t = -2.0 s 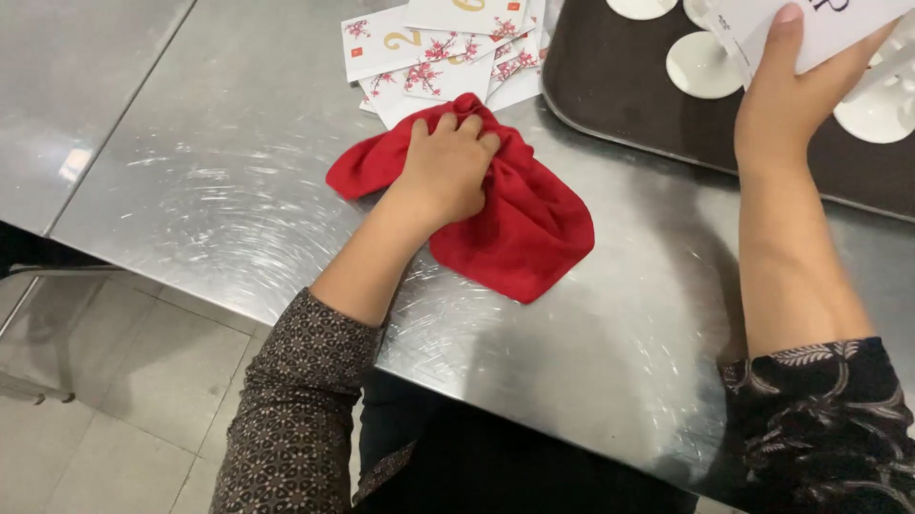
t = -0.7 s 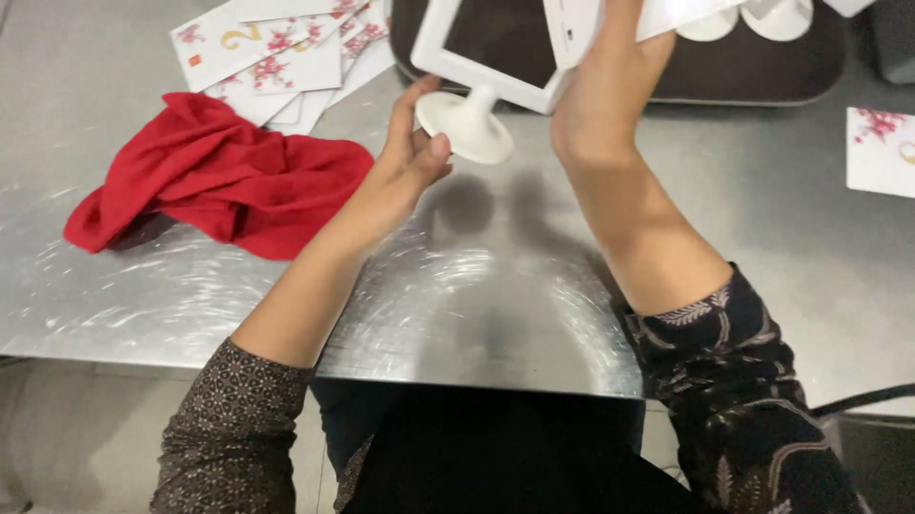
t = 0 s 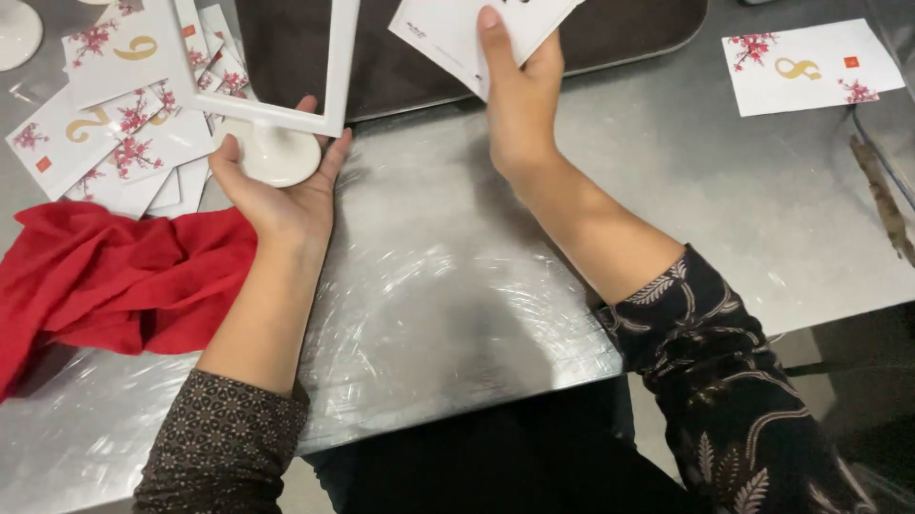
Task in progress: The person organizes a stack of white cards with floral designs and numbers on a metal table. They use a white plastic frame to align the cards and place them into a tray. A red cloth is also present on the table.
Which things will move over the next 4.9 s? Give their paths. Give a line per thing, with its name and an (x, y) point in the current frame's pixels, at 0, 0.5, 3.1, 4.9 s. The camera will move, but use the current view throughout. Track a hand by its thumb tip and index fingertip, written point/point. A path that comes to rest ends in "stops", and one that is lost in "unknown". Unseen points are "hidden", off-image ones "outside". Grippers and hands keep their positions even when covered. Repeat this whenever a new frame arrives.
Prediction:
white plastic frame stand: (265, 64) (319, 76) (316, 22) (308, 26)
white VIP card: (479, 26) (421, 64) (760, 105) (760, 105)
white DPC text card: hidden hidden outside (805, 71)
left hand: (231, 140)/(262, 108) (253, 138)/(277, 94) (274, 122)/(303, 93) (267, 124)/(296, 99)
right hand: (491, 15)/(500, 0) (461, 45)/(480, 16) outside (834, 51)/outside

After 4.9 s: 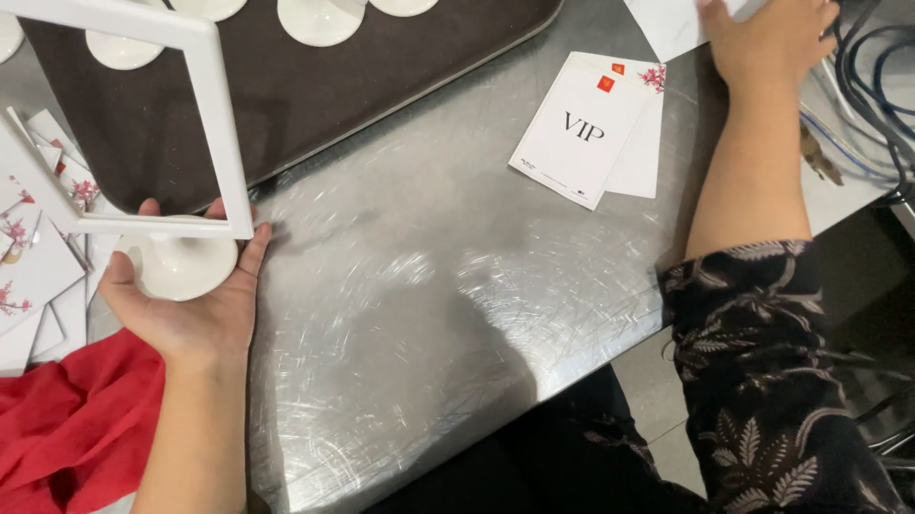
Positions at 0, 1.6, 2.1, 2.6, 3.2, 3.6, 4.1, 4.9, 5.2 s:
white plastic frame stand: (136, 136) (137, 138) (139, 138) (146, 138) (155, 138) (156, 137) (159, 140) stops
white VIP card: (583, 128) (583, 128) (583, 128) (583, 128) (583, 128) (583, 128) (583, 128) (558, 134) (559, 116)
white DPC text card: (683, 20) hidden hidden (601, 93) (636, 126) (645, 128) (664, 148) (668, 154) (691, 136)
floral number 8 card: (640, 140) (640, 140) (640, 140) (640, 140) (640, 140) (640, 140) (640, 140) (617, 96) (633, 73)

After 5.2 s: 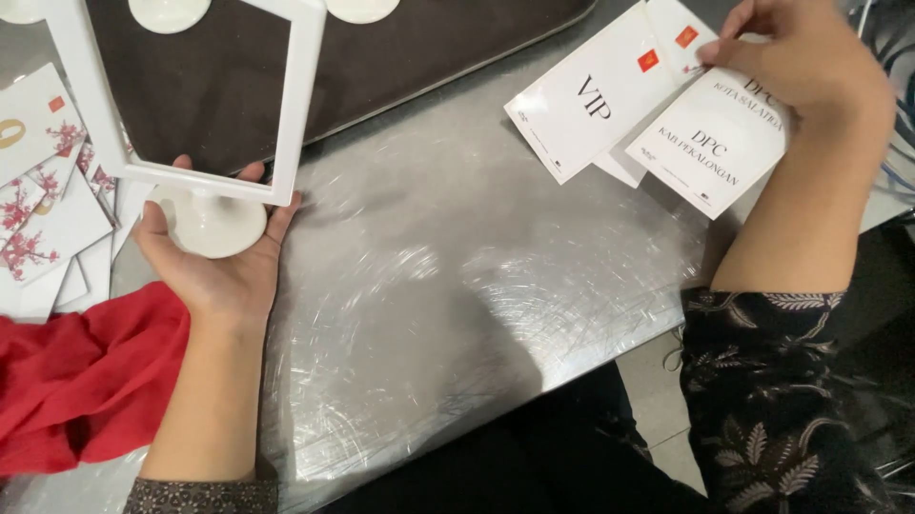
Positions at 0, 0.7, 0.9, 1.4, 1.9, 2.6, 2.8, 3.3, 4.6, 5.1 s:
white plastic frame stand: (197, 100) (149, 98) (189, 99) (341, 137) (306, 131) (322, 139) (322, 156) (292, 172) (230, 198) (230, 198)
white VIP card: (593, 97) (606, 201) (606, 201) (606, 201) (606, 201) (578, 147) (572, 139) (617, 18) (433, 274) (360, 238)
white DPC text card: (719, 131) (779, 45) (705, 61) (711, 72) (627, 205) (614, 220) (611, 212) (657, 107) (482, 234) (418, 216)
floral number 8 card: (681, 46) (709, 59) (603, 41) (659, 118) (469, 256) stops
left hand: (154, 203)/(188, 164) (144, 215)/(192, 172) (163, 214)/(234, 185) (226, 212)/(239, 181) (200, 218)/(202, 182) (213, 213)/(215, 180) (208, 211)/(202, 185) (187, 227)/(121, 205) (347, 264)/(340, 230) (365, 239)/(341, 205)
right hand: (712, 51)/(725, 53) outside outside (645, 30)/(634, 35) (576, 130)/(571, 103) (580, 170)/(581, 108) (581, 159)/(570, 114) outside/(708, 16) (402, 142)/(438, 141) (425, 103)/(481, 108)

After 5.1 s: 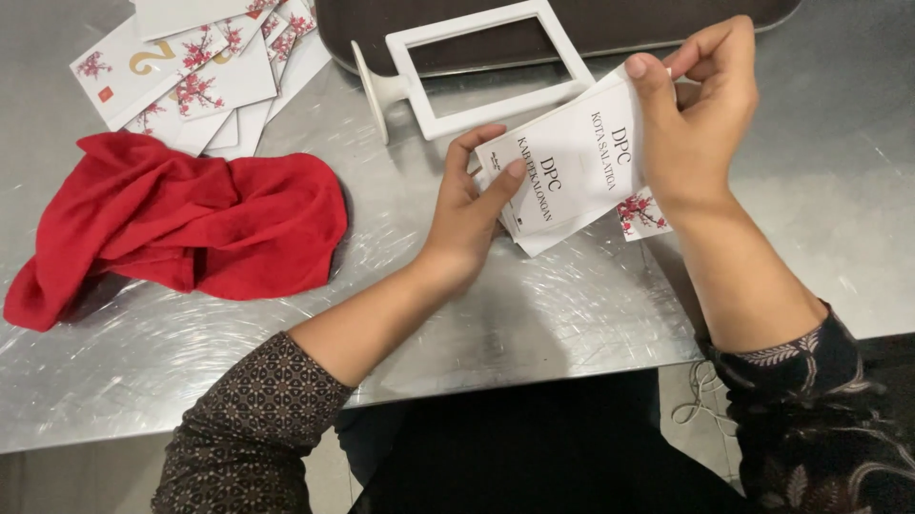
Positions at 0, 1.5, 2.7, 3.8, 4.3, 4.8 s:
white DPC text card: (575, 160) (541, 139) (475, 139) (467, 127) stops
left hand: (518, 166)/(497, 132) (450, 125)/(462, 95) (423, 137)/(449, 103) (449, 139)/(442, 107) (445, 135)/(439, 105) (457, 138)/(453, 103)
right hand: (636, 50)/(681, 71) (616, 74)/(635, 87) (521, 155)/(515, 127) (571, 113)/(563, 117) (565, 116)/(558, 119) (559, 122)/(562, 130)

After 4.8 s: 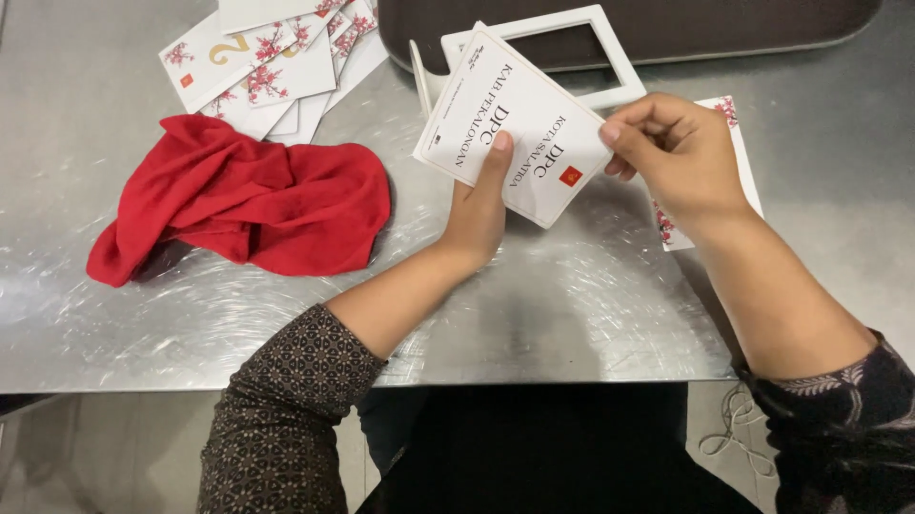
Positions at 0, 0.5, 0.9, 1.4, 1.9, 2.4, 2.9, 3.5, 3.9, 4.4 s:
white DPC text card: (515, 127) (519, 128) (517, 129) (519, 131) (521, 133) (553, 157) (584, 195) (566, 165) stops
floral number 8 card: (715, 171) (715, 171) (703, 176) (699, 180) (696, 182) (744, 131) (681, 175) (625, 120) (552, 100) (550, 98)
left hand: (501, 136)/(500, 103) (500, 135)/(500, 106) (502, 138)/(496, 110) (504, 139)/(501, 108) (509, 140)/(509, 110) (544, 160)/(560, 144) (581, 186)/(596, 196) (582, 161)/(582, 152) stops
right hand: (604, 127)/(606, 135) (630, 112)/(630, 115) (685, 150)/(748, 136) (684, 162)/(729, 109) (683, 157)/(702, 109) (791, 44)/(788, 45) (675, 113)/(631, 95) (581, 176)/(573, 162) (583, 170)/(580, 150) (581, 169)/(579, 147)

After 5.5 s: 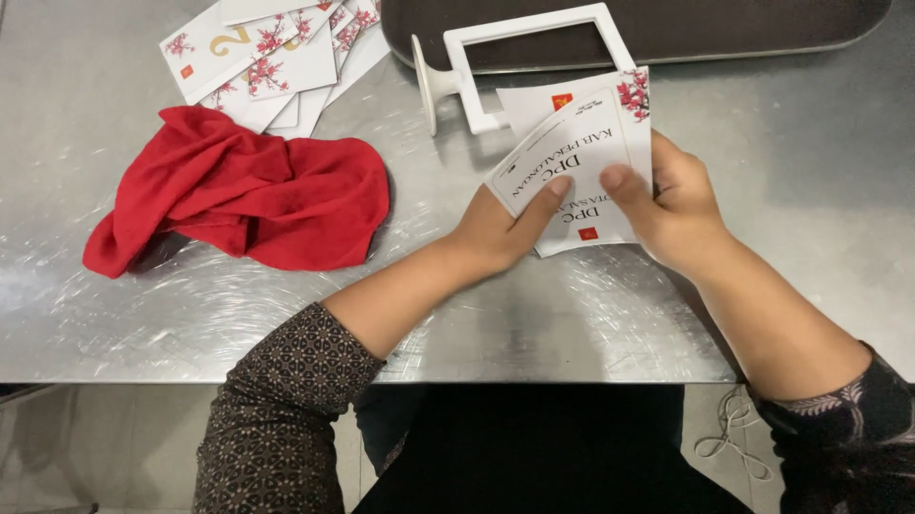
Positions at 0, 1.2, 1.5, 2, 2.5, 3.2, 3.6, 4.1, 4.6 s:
white DPC text card: (569, 174) (532, 108) (587, 117) (578, 153) (590, 151) (596, 165) (577, 146) (567, 143) (577, 166)
left hand: (570, 174)/(579, 173) (464, 113)/(480, 71) (465, 108)/(518, 45) (535, 134)/(558, 106) (560, 163)/(593, 130) (564, 189)/(590, 161) (553, 159)/(540, 169) (546, 147)/(558, 152) (556, 163)/(564, 152)
right hand: (600, 167)/(590, 163) (605, 144)/(582, 110) (630, 133)/(623, 93) (647, 121)/(639, 106) (637, 137)/(643, 118) (629, 149)/(635, 144) (620, 136)/(623, 114) (600, 169)/(661, 57) (562, 240)/(555, 133)

